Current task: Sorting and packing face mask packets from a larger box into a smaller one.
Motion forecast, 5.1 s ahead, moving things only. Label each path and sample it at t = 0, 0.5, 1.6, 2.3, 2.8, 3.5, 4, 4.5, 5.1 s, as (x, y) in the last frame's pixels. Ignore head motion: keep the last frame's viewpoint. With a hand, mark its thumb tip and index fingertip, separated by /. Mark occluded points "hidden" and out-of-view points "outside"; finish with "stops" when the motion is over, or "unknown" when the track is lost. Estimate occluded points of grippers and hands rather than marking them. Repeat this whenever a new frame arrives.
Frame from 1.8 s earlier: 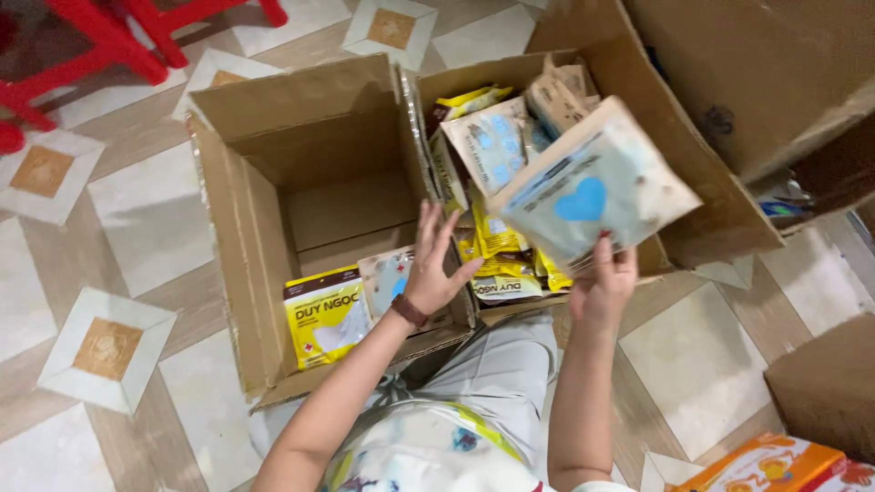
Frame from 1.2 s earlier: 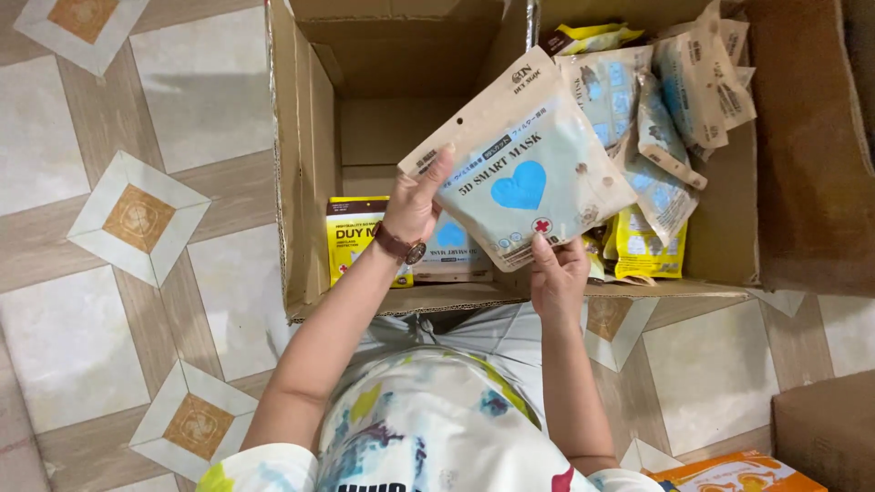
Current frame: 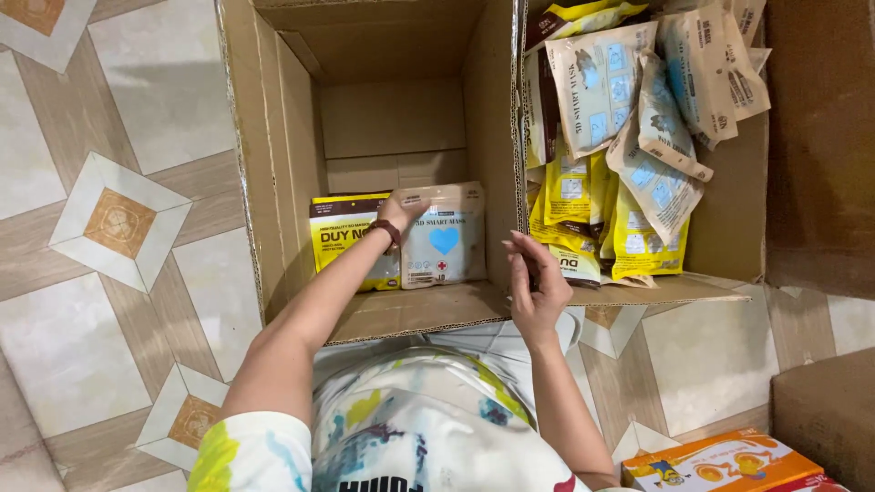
yellow Duy Ngoc mask packet: (648, 236) (648, 236) (660, 211) (530, 203) (363, 219) (356, 240) (355, 238) (351, 246) (351, 246)
left hand: (428, 201)/(418, 194) (437, 224)/(408, 179) (488, 220)/(480, 184) (445, 204)/(455, 187) (375, 191)/(383, 194) (394, 249)/(395, 240) (392, 259)/(398, 253) (460, 214)/(464, 184) (497, 244)/(502, 198)
right hand: (519, 256)/(525, 237) (519, 257)/(523, 240) (666, 242)/(664, 239) (551, 274)/(545, 252) (479, 268)/(494, 227) (478, 267)/(490, 230) (477, 267)/(488, 231) (469, 269)/(465, 243) (647, 158)/(672, 123)

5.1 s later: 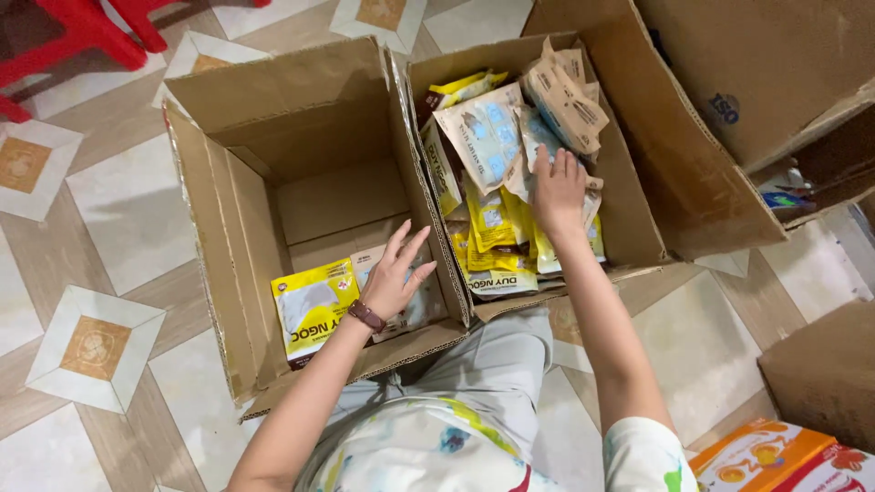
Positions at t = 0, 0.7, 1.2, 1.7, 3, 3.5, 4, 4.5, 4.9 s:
beige mask packet with blue heart: (558, 191) (512, 198) (420, 209) (396, 192) (396, 281) (393, 279) (389, 280) (395, 285) (395, 285)
left hand: (431, 268)/(425, 228) (434, 275)/(425, 239) (386, 252)/(379, 222) (368, 234)/(361, 213) (381, 285)/(363, 274) (387, 307)/(344, 281) (393, 317)/(346, 268) (388, 321)/(367, 264) (405, 309)/(421, 282)
right hand: (541, 175)/(547, 145) (573, 231)/(582, 222) (463, 260)/(467, 242) (451, 255)/(458, 236) (439, 267)/(438, 252) (437, 268)/(434, 254) stops

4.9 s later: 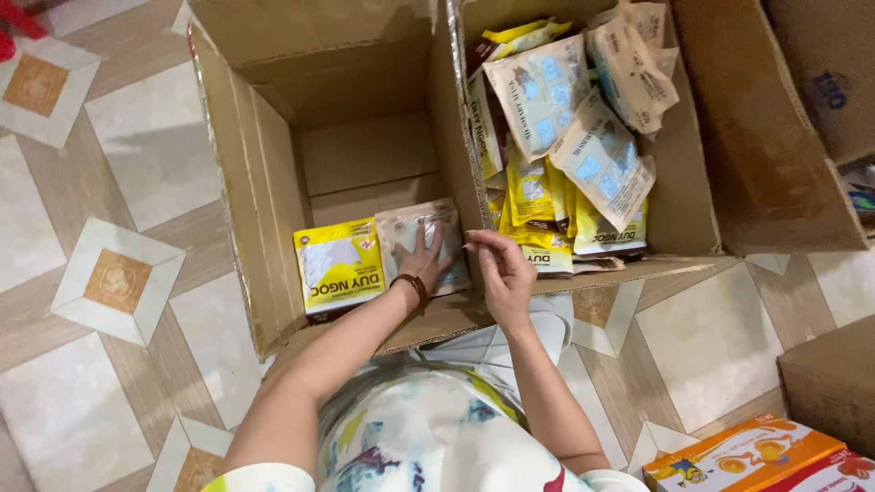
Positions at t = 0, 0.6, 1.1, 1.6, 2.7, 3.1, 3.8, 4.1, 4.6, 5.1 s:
yellow Duy Ngoc mask packet: (610, 224) (610, 224) (622, 222) (611, 208) (500, 219) (361, 245) (350, 273) stops
left hand: (433, 279)/(452, 253) (461, 237)/(455, 205) (403, 194)/(402, 176) (364, 178)/(366, 164) (417, 203)/(419, 201) (347, 178)/(366, 178) (404, 253)/(404, 253) (397, 250)/(402, 248) (372, 269)/(368, 232) (462, 232)/(459, 218)
right hand: (482, 248)/(479, 234) (519, 222)/(511, 214) (568, 231)/(610, 200) (580, 222)/(607, 198) (532, 287)/(535, 250) (453, 294)/(456, 284) (452, 282)/(453, 278) (450, 282)/(452, 277) (448, 284)/(449, 277) (466, 289)/(457, 285)

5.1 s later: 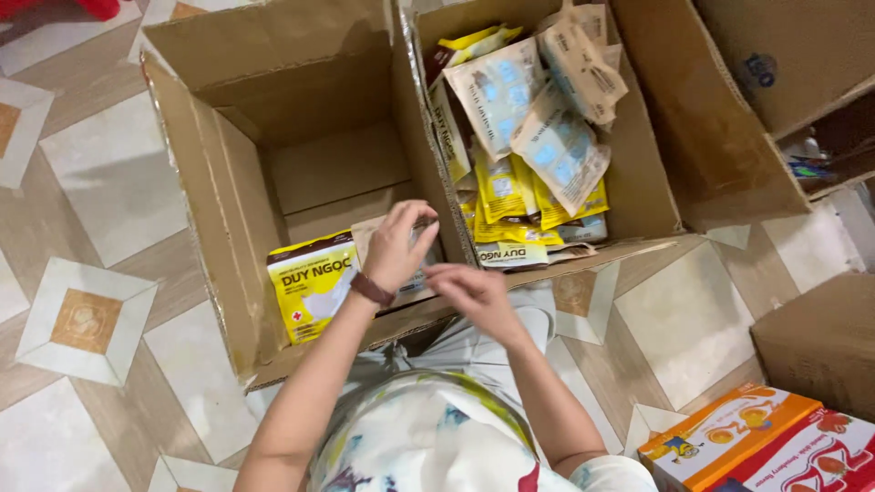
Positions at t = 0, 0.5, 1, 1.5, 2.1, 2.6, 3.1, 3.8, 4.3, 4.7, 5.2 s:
beige mask packet with blue heart: (561, 148) (561, 148) (576, 144) (524, 221) (396, 201) (400, 248) stops
yellow Duy Ngoc mask packet: (571, 198) (571, 198) (571, 198) (571, 198) (571, 198) (571, 198) (571, 198) (571, 198) (571, 198) (568, 175) (586, 184)
left hand: (434, 229)/(430, 216) (400, 198)/(403, 193) (415, 208)/(416, 202) (441, 231)/(445, 201) (371, 199)/(362, 186) (381, 242)/(369, 234) (404, 280)/(362, 231) (481, 249)/(453, 193) (480, 248)/(458, 197) stops
right hand: (442, 285)/(433, 282) (545, 200)/(578, 145) (582, 181)/(588, 156) (573, 242)/(557, 243) (484, 238)/(486, 218) (457, 258)/(452, 248) (457, 258)/(453, 248) (510, 206)/(504, 195) (545, 195)/(569, 148) (542, 211)/(571, 154) (607, 207)/(606, 185)

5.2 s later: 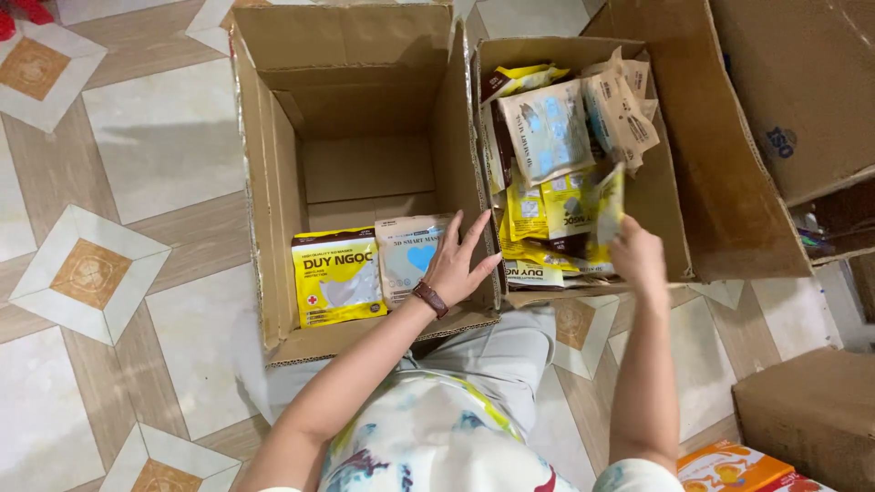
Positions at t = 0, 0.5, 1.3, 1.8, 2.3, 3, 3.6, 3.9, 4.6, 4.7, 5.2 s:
yellow Duy Ngoc mask packet: (608, 212) (507, 221) (341, 203) (337, 258) (337, 265) (346, 271) stops
yellow Duy Ngoc mask packet: (570, 208) (570, 208) (570, 208) (570, 208) (570, 208) (570, 208) (570, 208) (570, 208) (590, 198) (592, 192) (590, 202)
left hand: (498, 259)/(484, 211) (466, 227)/(464, 208) (353, 197)/(362, 195) (387, 289)/(385, 276) (386, 282)/(384, 277) (358, 285)/(359, 225) (430, 249)/(426, 208) (487, 255)/(480, 210) (429, 202)/(421, 181) (413, 188)/(407, 170) (388, 199)/(389, 187)
right hand: (619, 239)/(619, 220) (535, 272)/(533, 242) (436, 262)/(434, 243) (436, 262)/(436, 246) (435, 261)/(433, 244) (431, 259)/(429, 243) (449, 271)/(443, 259) (535, 234)/(523, 226) (561, 218)/(581, 181) (568, 217)/(585, 182) (613, 233)/(610, 195)

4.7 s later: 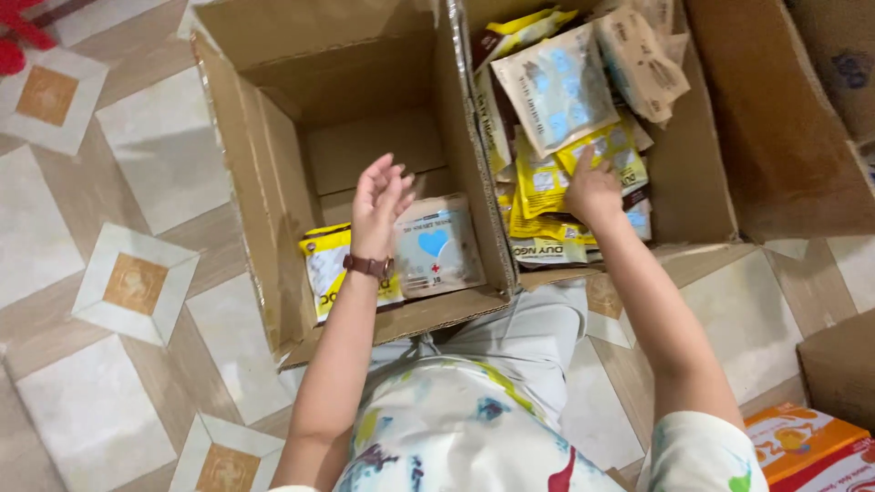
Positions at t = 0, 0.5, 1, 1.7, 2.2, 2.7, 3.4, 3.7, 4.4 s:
yellow Duy Ngoc mask packet: (604, 157) (598, 173) (510, 218) (413, 155) (373, 253) (366, 263) (348, 269) stops
beige mask packet with blue heart: (555, 89) (555, 89) (555, 89) (555, 89) (555, 89) (555, 89) (555, 89) (555, 89) (597, 81)
left hand: (395, 180)/(389, 159) (370, 194)/(371, 180) (445, 243)/(447, 205) (293, 221)/(280, 193) (268, 218)/(267, 201) (274, 219)/(270, 200) (379, 222)/(379, 205) (390, 205)/(391, 193) (387, 214)/(389, 202)
right hand: (578, 187)/(597, 146) (626, 208)/(620, 164) (572, 232)/(560, 188) (447, 162)/(453, 158) (361, 231)/(364, 224) (337, 240)/(338, 229) (478, 185)/(470, 167) (561, 167)/(575, 121) (604, 139)/(604, 121)

